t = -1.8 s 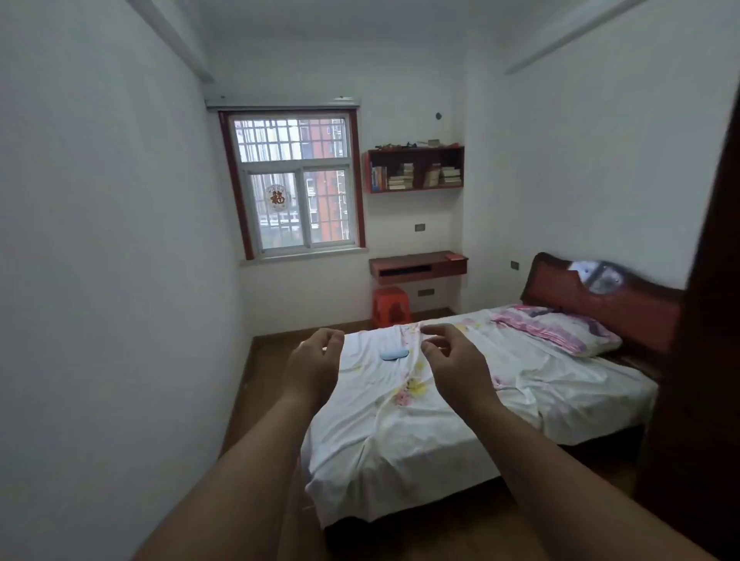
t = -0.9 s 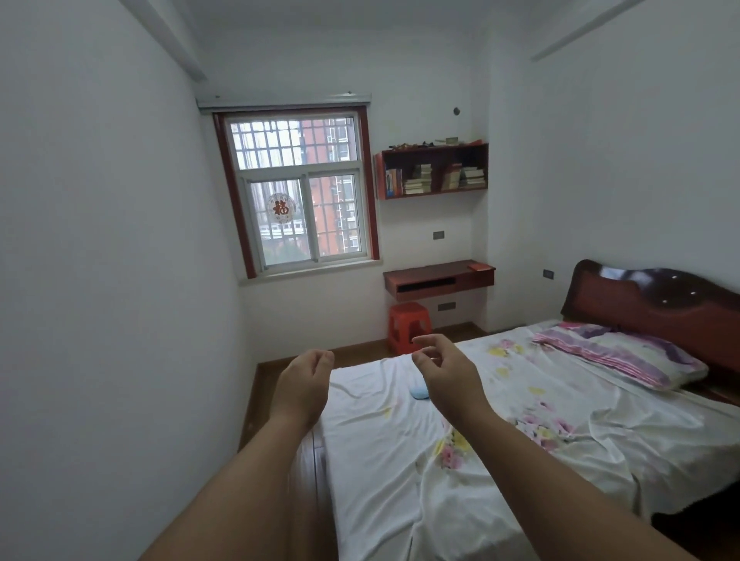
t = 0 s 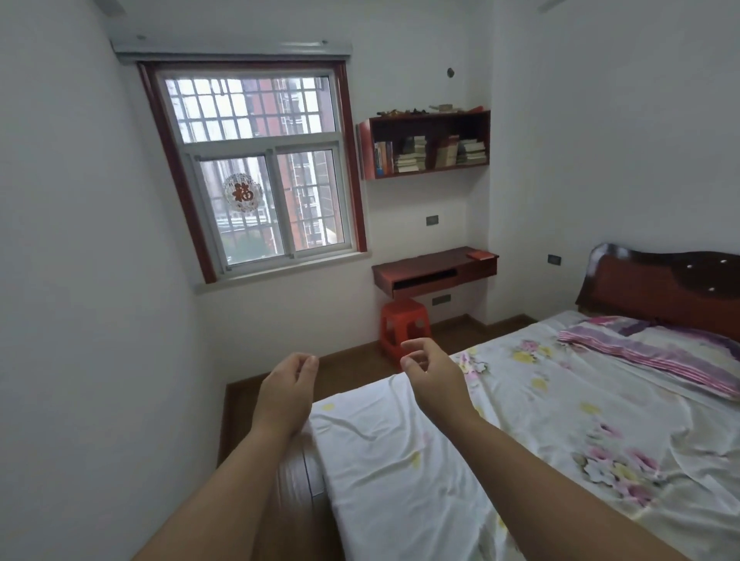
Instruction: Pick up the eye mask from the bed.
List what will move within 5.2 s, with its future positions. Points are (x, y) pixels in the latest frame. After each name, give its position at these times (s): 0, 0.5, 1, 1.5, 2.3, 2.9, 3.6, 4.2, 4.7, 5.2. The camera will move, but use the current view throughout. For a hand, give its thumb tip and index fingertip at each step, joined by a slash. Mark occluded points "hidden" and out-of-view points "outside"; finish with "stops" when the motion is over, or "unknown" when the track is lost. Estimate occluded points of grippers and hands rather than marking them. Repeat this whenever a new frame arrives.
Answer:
left hand: (310, 357)/(320, 367) (255, 313)/(263, 320) (303, 267)/(308, 271) (383, 255)/(390, 262) (454, 305)/(459, 308) (467, 380)/(470, 382) (462, 410)/(467, 405) (464, 404)/(474, 400) (472, 401)/(480, 395) (463, 408)/(467, 410)
right hand: (405, 358)/(401, 346) (310, 313)/(308, 306) (332, 267)/(333, 263) (397, 255)/(400, 256) (456, 306)/(460, 305) (475, 384)/(480, 383) (475, 411)/(480, 407) (476, 411)/(482, 407) (481, 399)/(475, 407) (488, 425)/(485, 422)

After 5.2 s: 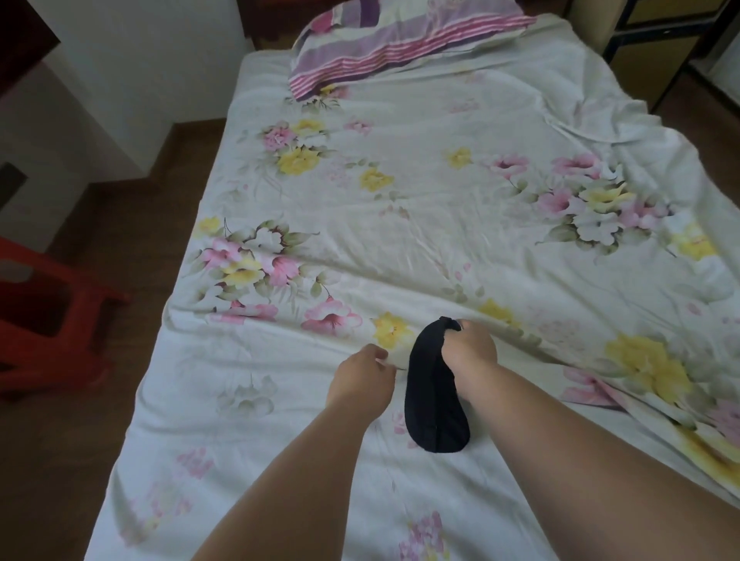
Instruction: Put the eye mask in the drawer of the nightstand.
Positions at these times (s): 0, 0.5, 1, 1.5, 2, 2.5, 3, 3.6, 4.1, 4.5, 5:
blue and black eye mask: (434, 387) (418, 370) (425, 325) (456, 237) hidden hidden hidden hidden hidden hidden hidden
left hand: (387, 362)/(383, 350) (399, 367)/(400, 366) (388, 308)/(382, 334) (376, 242)/(379, 277) outside/(444, 51) unknown
right hand: (455, 334)/(448, 336) (439, 323)/(427, 319) (468, 263)/(456, 253) (536, 158)/(510, 140) unknown

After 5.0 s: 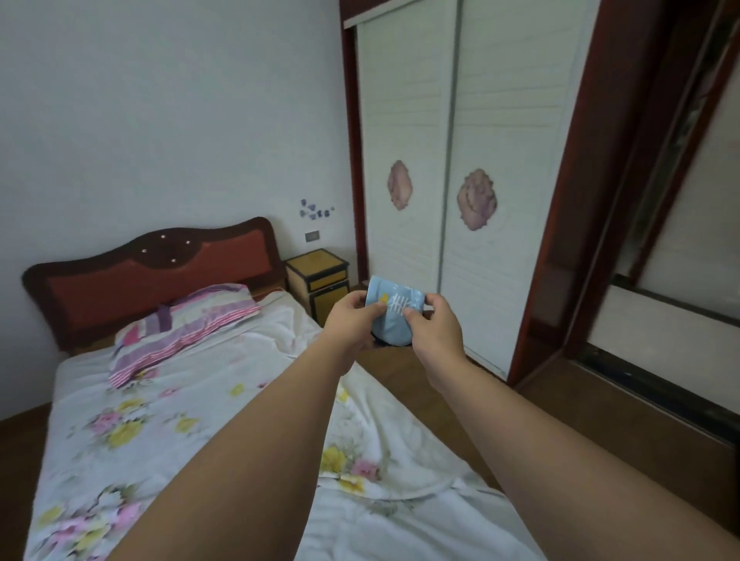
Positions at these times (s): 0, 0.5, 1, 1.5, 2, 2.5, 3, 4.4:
blue and black eye mask: (393, 311) (505, 288) (521, 259) (507, 236) (487, 221) (460, 210) (406, 200) (334, 204)
left hand: (383, 302)/(383, 297) (494, 282)/(489, 276) (510, 256)/(507, 250) (499, 232)/(500, 227) (483, 219)/(484, 214) (458, 208)/(460, 202) (403, 198)/(401, 195) (331, 203)/(329, 202)
right hand: (408, 303)/(413, 296) (520, 278)/(526, 269) (534, 250)/(540, 243) (516, 229)/(518, 223) (492, 215)/(491, 210) (463, 205)/(458, 202) (410, 195)/(408, 192) (336, 201)/(334, 200)

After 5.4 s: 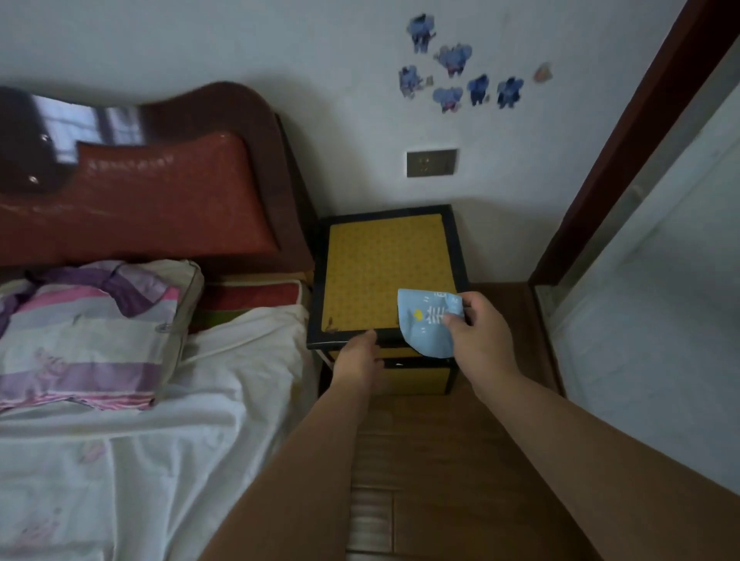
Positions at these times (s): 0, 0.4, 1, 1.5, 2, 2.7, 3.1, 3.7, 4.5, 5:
blue and black eye mask: (429, 322) (424, 325) (425, 332) (412, 357) (416, 362) (398, 367) (394, 361) (394, 362) hidden hidden
yellow nightstand drawer with black trim: (394, 353) (385, 353) (387, 361) (385, 380) (389, 367) (389, 367) (389, 367) (389, 367) (394, 337) (390, 335)
left hand: (373, 333)/(372, 338) (386, 351)/(384, 351) (395, 368)/(396, 362) (394, 412)/(388, 402) (403, 388)/(410, 393) (378, 363)/(370, 355) (381, 372)/(378, 363) (320, 377)/(291, 392) (325, 336)/(316, 350) (330, 329)/(321, 341)
right hand: (448, 310)/(445, 301) (441, 316)/(439, 312) (440, 324)/(439, 317) (427, 349)/(425, 345) (436, 359)/(427, 348) (411, 374)/(402, 364) (407, 375)/(399, 356) (485, 374)/(503, 381) (461, 341)/(461, 349) (445, 339)/(449, 337)

